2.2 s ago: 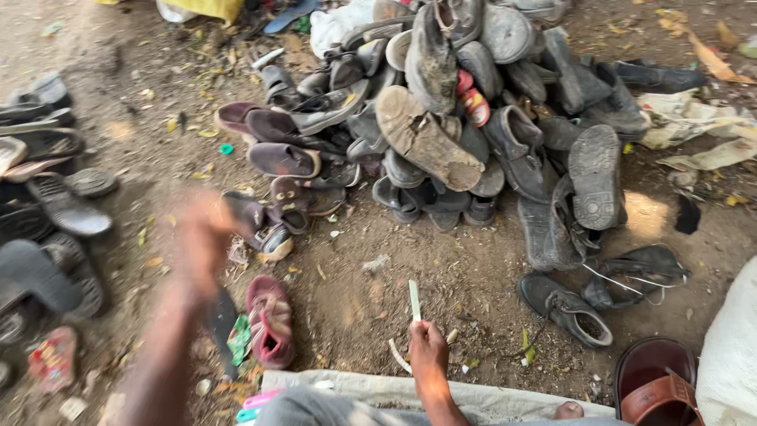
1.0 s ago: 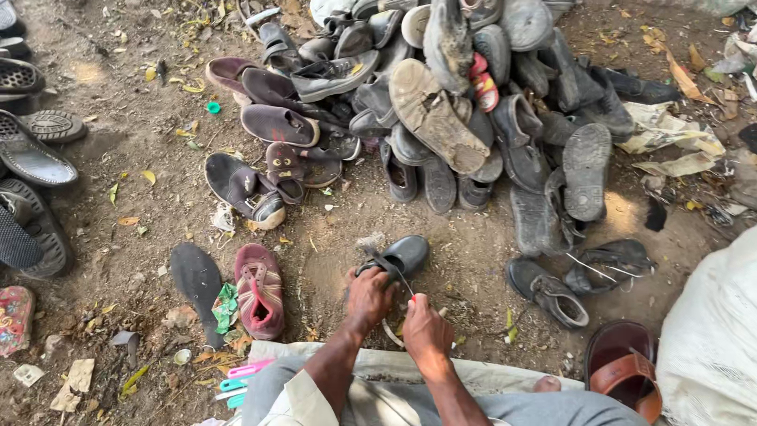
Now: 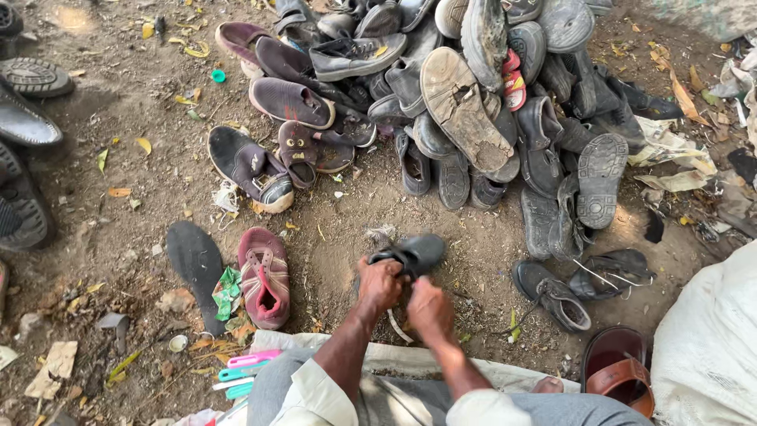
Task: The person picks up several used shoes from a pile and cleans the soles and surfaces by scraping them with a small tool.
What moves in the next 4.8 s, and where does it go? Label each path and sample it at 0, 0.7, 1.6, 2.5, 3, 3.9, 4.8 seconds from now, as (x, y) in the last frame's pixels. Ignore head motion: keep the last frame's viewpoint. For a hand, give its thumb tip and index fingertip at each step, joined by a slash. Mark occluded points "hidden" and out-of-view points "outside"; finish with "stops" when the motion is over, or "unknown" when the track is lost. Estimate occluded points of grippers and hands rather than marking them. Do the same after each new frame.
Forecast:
small knife with red handle: (416, 277) (420, 289) (414, 293) (401, 313) (396, 303) (389, 299) (397, 301)
black strap shoe with gridded sole: (405, 262) (412, 265) (409, 259) (407, 258) (407, 258) (388, 249) (390, 244)
left hand: (405, 278)/(405, 276) (414, 274)/(410, 272) (418, 278)/(413, 275) (412, 271)/(408, 264) (392, 285)/(394, 285) (401, 269)/(391, 269) (414, 270)/(405, 261)
right hand: (421, 282)/(417, 296) (421, 296)/(422, 305) (412, 297)/(409, 303) (398, 322)/(394, 323) (394, 312)/(388, 313) (391, 303)/(385, 312) (399, 308)/(391, 319)

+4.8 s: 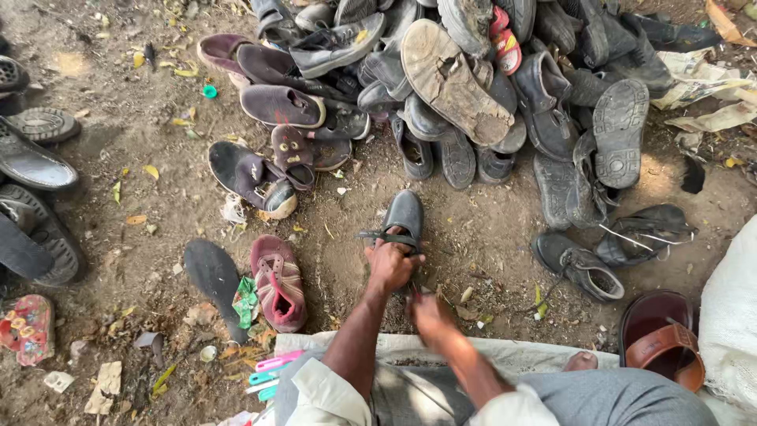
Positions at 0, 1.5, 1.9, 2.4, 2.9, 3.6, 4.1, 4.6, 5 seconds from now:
small knife with red handle: (414, 291) (409, 295) (418, 293) (428, 274) (427, 273) (410, 271) (403, 276) (407, 277) (409, 277)
black strap shoe with gridded sole: (400, 235) (402, 231) (407, 225) (387, 219) (384, 219) (389, 222) (386, 223) (392, 221) (386, 218)
left hand: (426, 259)/(418, 250) (431, 253)/(422, 248) (433, 255)/(422, 257) (415, 248)/(409, 242) (409, 259)/(409, 229) (416, 266)/(414, 256) (418, 257)/(411, 246) (421, 257)/(415, 247) (420, 242)/(415, 241)
right hand: (416, 298)/(409, 310) (406, 312)/(400, 321) (420, 308)/(407, 308) (433, 286)/(431, 300) (427, 285)/(427, 294) (403, 274)/(400, 273) (403, 285)/(397, 287) (401, 286)/(395, 293) (406, 290)/(398, 292)

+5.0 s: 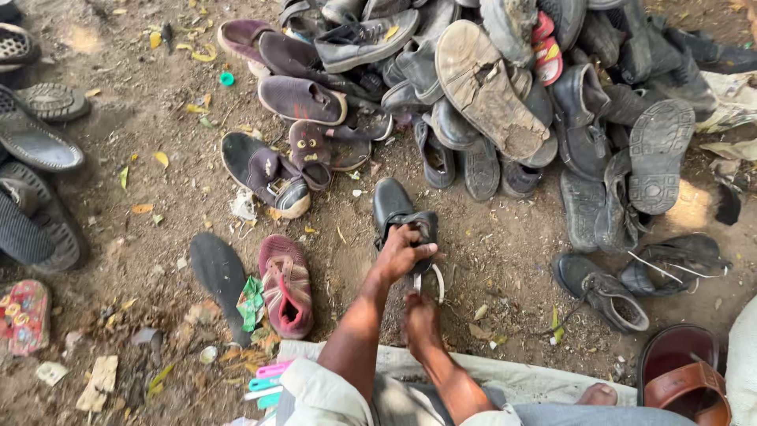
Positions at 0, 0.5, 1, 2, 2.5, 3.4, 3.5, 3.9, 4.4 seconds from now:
small knife with red handle: (418, 285) (412, 289) (417, 289) (454, 291) (452, 284) (434, 291) (431, 294) (424, 298) (436, 289)
black strap shoe with gridded sole: (400, 222) (397, 220) (394, 221) (409, 262) (407, 267) (407, 266) (407, 263) (406, 262) (410, 251)
left hand: (434, 251)/(428, 249) (432, 241)/(425, 244) (402, 270)/(397, 250) (444, 275)/(436, 270) (444, 274)/(436, 272) (437, 262)/(435, 263) (435, 259)/(434, 259) (429, 254)/(431, 254) (416, 272)/(414, 260)
right hand: (414, 298)/(405, 300) (404, 305)/(400, 315) (411, 297)/(410, 306) (453, 296)/(449, 305) (447, 290)/(446, 299) (433, 298)/(428, 300) (430, 301)/(429, 306) (427, 317)/(421, 308) (435, 302)/(432, 310)

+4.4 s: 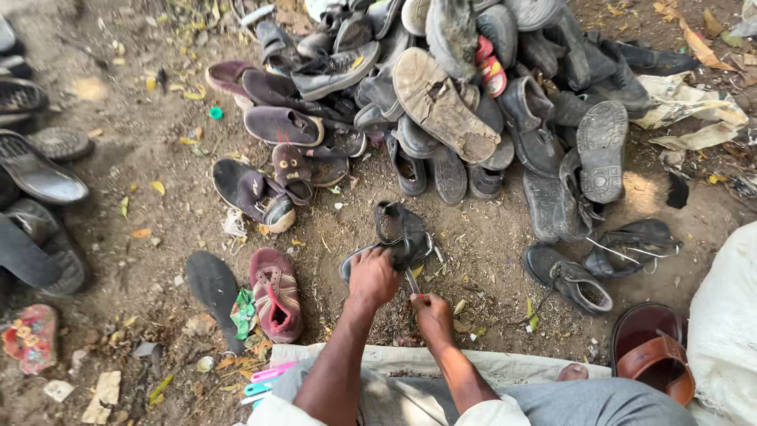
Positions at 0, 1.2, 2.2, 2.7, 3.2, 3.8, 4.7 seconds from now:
small knife with red handle: (414, 285) (406, 279) (405, 292) (407, 310) (404, 306) (439, 280) (430, 267)
black strap shoe with gridded sole: (386, 251) (377, 257) (381, 265) (382, 271) (382, 267) (378, 251) (388, 273)
left hand: (392, 269)/(391, 259) (390, 267)/(382, 268) (398, 282)/(383, 284) (383, 266)/(377, 256) (366, 252)/(368, 251) (358, 241)/(364, 255) (163, 387)/(152, 390)
right hand: (413, 297)/(412, 305) (412, 288)/(414, 293) (407, 300)/(409, 308) (410, 319)/(411, 324) (409, 318)/(410, 325) (434, 292)/(435, 295) (427, 285)/(419, 289)

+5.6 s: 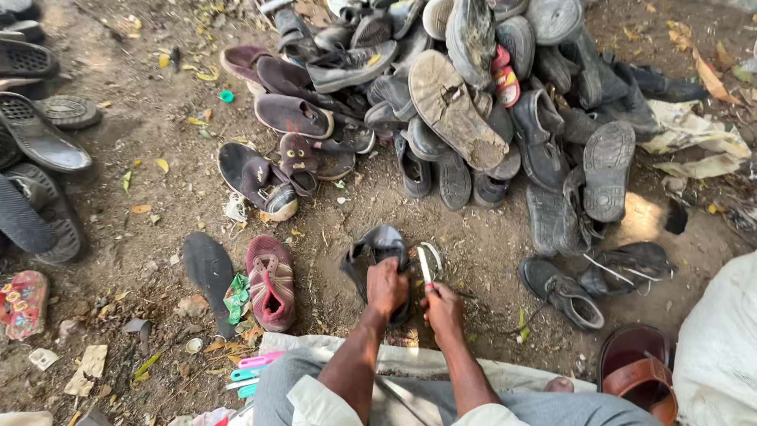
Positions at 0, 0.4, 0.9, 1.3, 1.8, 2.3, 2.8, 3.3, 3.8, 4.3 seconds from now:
small knife with red handle: (425, 270) (429, 283) (425, 291) (423, 283) (421, 297) (417, 311) (417, 326) (422, 316) (412, 317) (409, 319)
black strap shoe with gridded sole: (383, 267) (393, 264) (393, 267) (392, 259) (394, 265) (398, 262) (395, 258) stops
left hand: (412, 268)/(402, 275) (410, 273)/(405, 267) (413, 275)/(403, 274) (415, 268)/(406, 267) (419, 274)/(408, 272) (419, 270)/(411, 269) (415, 260)/(407, 264) (413, 255)/(404, 262) (407, 250)/(400, 259) (400, 249)/(400, 254)
right hand: (429, 289)/(423, 286) (431, 293)/(427, 296) (425, 293)/(425, 297) (427, 290)/(428, 299) (424, 300)/(429, 311) (423, 318)/(421, 331) (421, 333)/(424, 347) (421, 323)/(422, 338) (400, 329)/(401, 328) (406, 323)/(403, 333)

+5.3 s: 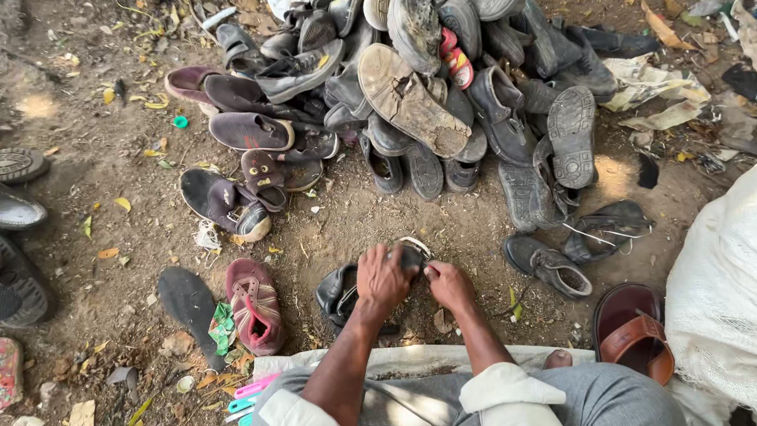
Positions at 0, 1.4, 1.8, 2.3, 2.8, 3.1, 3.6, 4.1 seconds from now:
small knife with red handle: (426, 267) (414, 290) (407, 289) (404, 298) (399, 323) (403, 328) (424, 291) (396, 280)
black strap shoe with gridded sole: (367, 284) (365, 291) (364, 302) (362, 300) (365, 302) (368, 304) (374, 308) (374, 308)
left hand: (413, 270)/(396, 249) (404, 255)/(401, 252) (373, 253)/(374, 245) (377, 252)/(376, 254) (373, 251)/(376, 255) (373, 251)/(376, 256) (307, 254)/(306, 247) (109, 425)/(99, 418)
right hand: (427, 272)/(427, 270) (418, 295)/(418, 298) (416, 299)/(416, 309) (405, 304)/(408, 312) (403, 327)/(411, 338) (406, 334)/(414, 346) (430, 313)/(429, 316) (392, 302)/(396, 300)

